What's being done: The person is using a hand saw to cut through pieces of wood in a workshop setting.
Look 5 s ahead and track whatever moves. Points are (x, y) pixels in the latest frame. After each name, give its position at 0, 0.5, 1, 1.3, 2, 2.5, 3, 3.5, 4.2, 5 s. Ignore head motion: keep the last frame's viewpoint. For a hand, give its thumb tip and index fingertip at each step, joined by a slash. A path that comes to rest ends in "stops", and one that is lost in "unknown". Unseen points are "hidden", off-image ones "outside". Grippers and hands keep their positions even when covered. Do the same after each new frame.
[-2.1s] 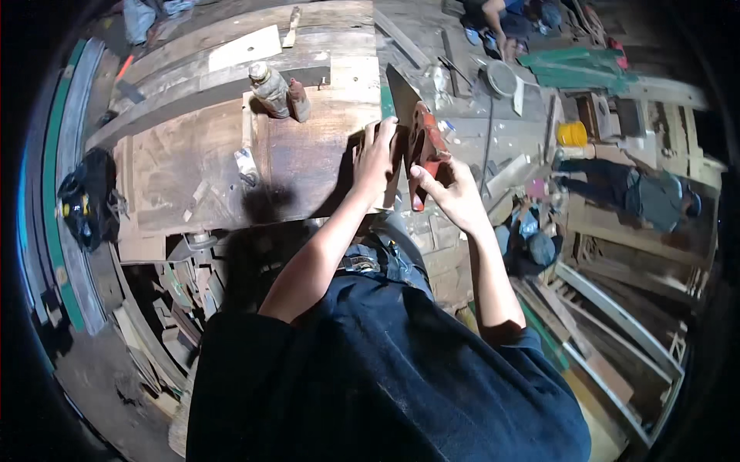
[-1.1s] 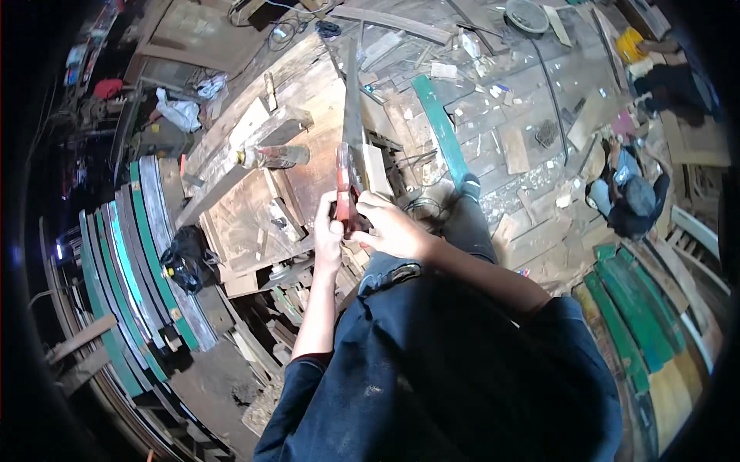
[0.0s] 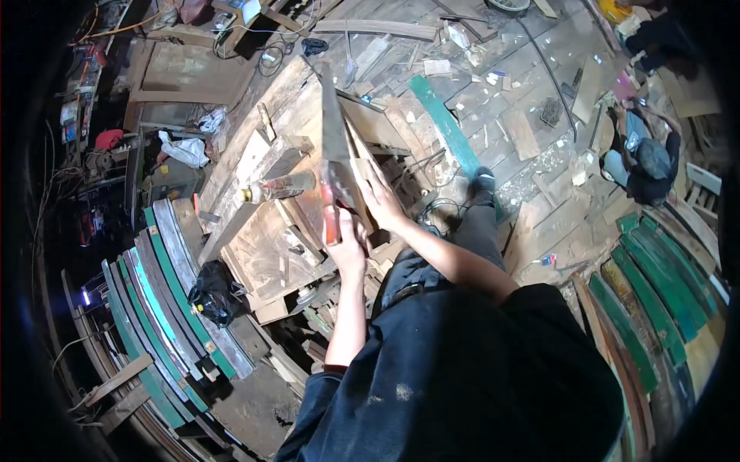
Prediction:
hand saw with red handle: (335, 156) (320, 154) (321, 152) (320, 152) (326, 159) (317, 158) (335, 156) (333, 182) (318, 215) (293, 218)
short pale wood block: (367, 187) (355, 185) (354, 184) (354, 190) (354, 219) (343, 236) (310, 249) (310, 249) (328, 240) (324, 221)
left hand: (342, 209)/(347, 216) (333, 205)/(335, 204) (330, 199)/(336, 206) (334, 202)/(334, 200) (349, 204)/(344, 195) (345, 191)/(343, 187) (350, 195)/(350, 185) (330, 216)/(335, 209) (338, 233)/(315, 221) (320, 201)/(312, 179)
right hand: (363, 184)/(369, 160) (368, 245)/(365, 193) (366, 217)/(359, 176) (367, 241)/(373, 181) (396, 232)/(380, 194) (400, 233)/(383, 202) (382, 196)/(366, 174) (363, 191)/(326, 170) (320, 237)/(314, 213) (296, 228)/(279, 218)

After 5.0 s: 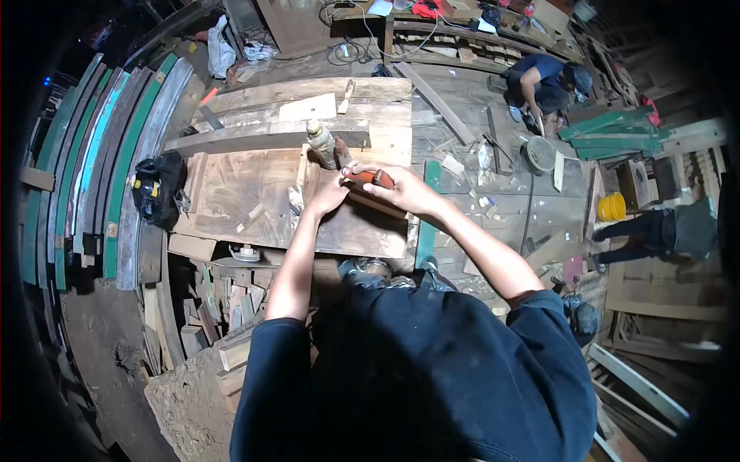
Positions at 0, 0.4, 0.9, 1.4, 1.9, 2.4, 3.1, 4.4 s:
hand saw with red handle: (370, 181) (390, 199) (380, 177) (390, 187) (404, 213) (401, 208) (410, 198) (492, 203)
short pale wood block: (377, 203) (388, 211) (384, 200) (389, 207) (390, 203) (388, 206) (398, 205) (404, 189)
left hand: (353, 188)/(357, 168) (379, 188)/(385, 177) (390, 180)/(396, 176) (395, 182)/(399, 177) (394, 178)/(399, 171) (390, 181)/(394, 173) (385, 182)/(389, 171) (397, 189)/(405, 183)
right hand: (367, 190)/(356, 171) (389, 201)/(386, 181) (379, 165)/(379, 143) (388, 171)/(390, 152) (401, 201)/(401, 184) (399, 196)/(399, 176) (421, 187)/(422, 161) (502, 197)/(512, 177)

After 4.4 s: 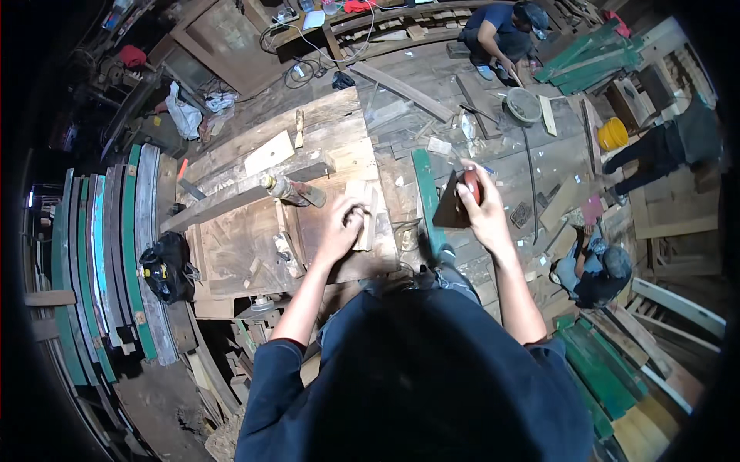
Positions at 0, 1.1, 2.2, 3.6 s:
hand saw with red handle: (456, 199) (408, 142) (397, 191) (387, 283)
short pale wood block: (362, 215) (349, 223) (384, 198) (373, 219)
left hand: (361, 213)/(367, 204) (403, 167)/(391, 158) (366, 167)/(365, 163) (366, 175)/(358, 171)
right hand: (464, 189)/(470, 163) (394, 262)/(404, 224) (414, 242)/(419, 245) (390, 346)/(392, 338)

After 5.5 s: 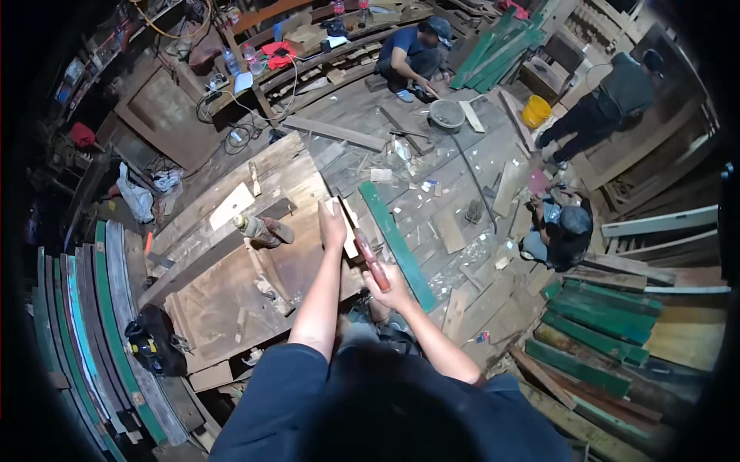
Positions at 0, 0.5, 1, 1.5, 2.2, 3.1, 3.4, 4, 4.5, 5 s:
hand saw with red handle: (351, 225) (352, 230) (355, 231) (363, 249) (341, 208) (387, 279) (352, 228) (348, 228) (373, 259) (377, 266)
left hand: (334, 201)/(325, 199) (335, 201)/(328, 199) (334, 201)/(328, 200) (336, 202)/(329, 199) (334, 200)/(326, 200) (337, 203)/(329, 203) (335, 201)/(327, 201) (330, 199)/(314, 198) (327, 199)/(308, 185) (315, 195)/(297, 172)
right hand: (367, 277)/(374, 278) (369, 280)/(375, 281) (377, 293)/(383, 294) (387, 315)/(392, 316) (364, 267)/(373, 270) (421, 350)/(417, 345) (379, 292)/(385, 295) (379, 301)/(389, 300) (405, 338)/(411, 336) (406, 336)/(411, 332)

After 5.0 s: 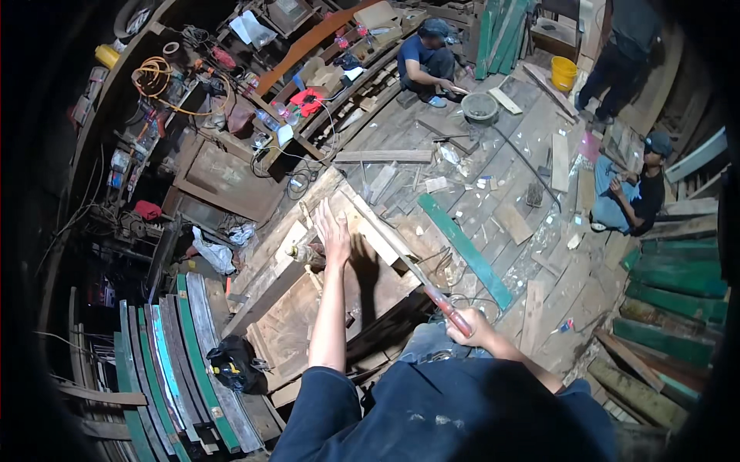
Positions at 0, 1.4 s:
left hand: (344, 214)/(326, 199) (371, 205)/(372, 192)

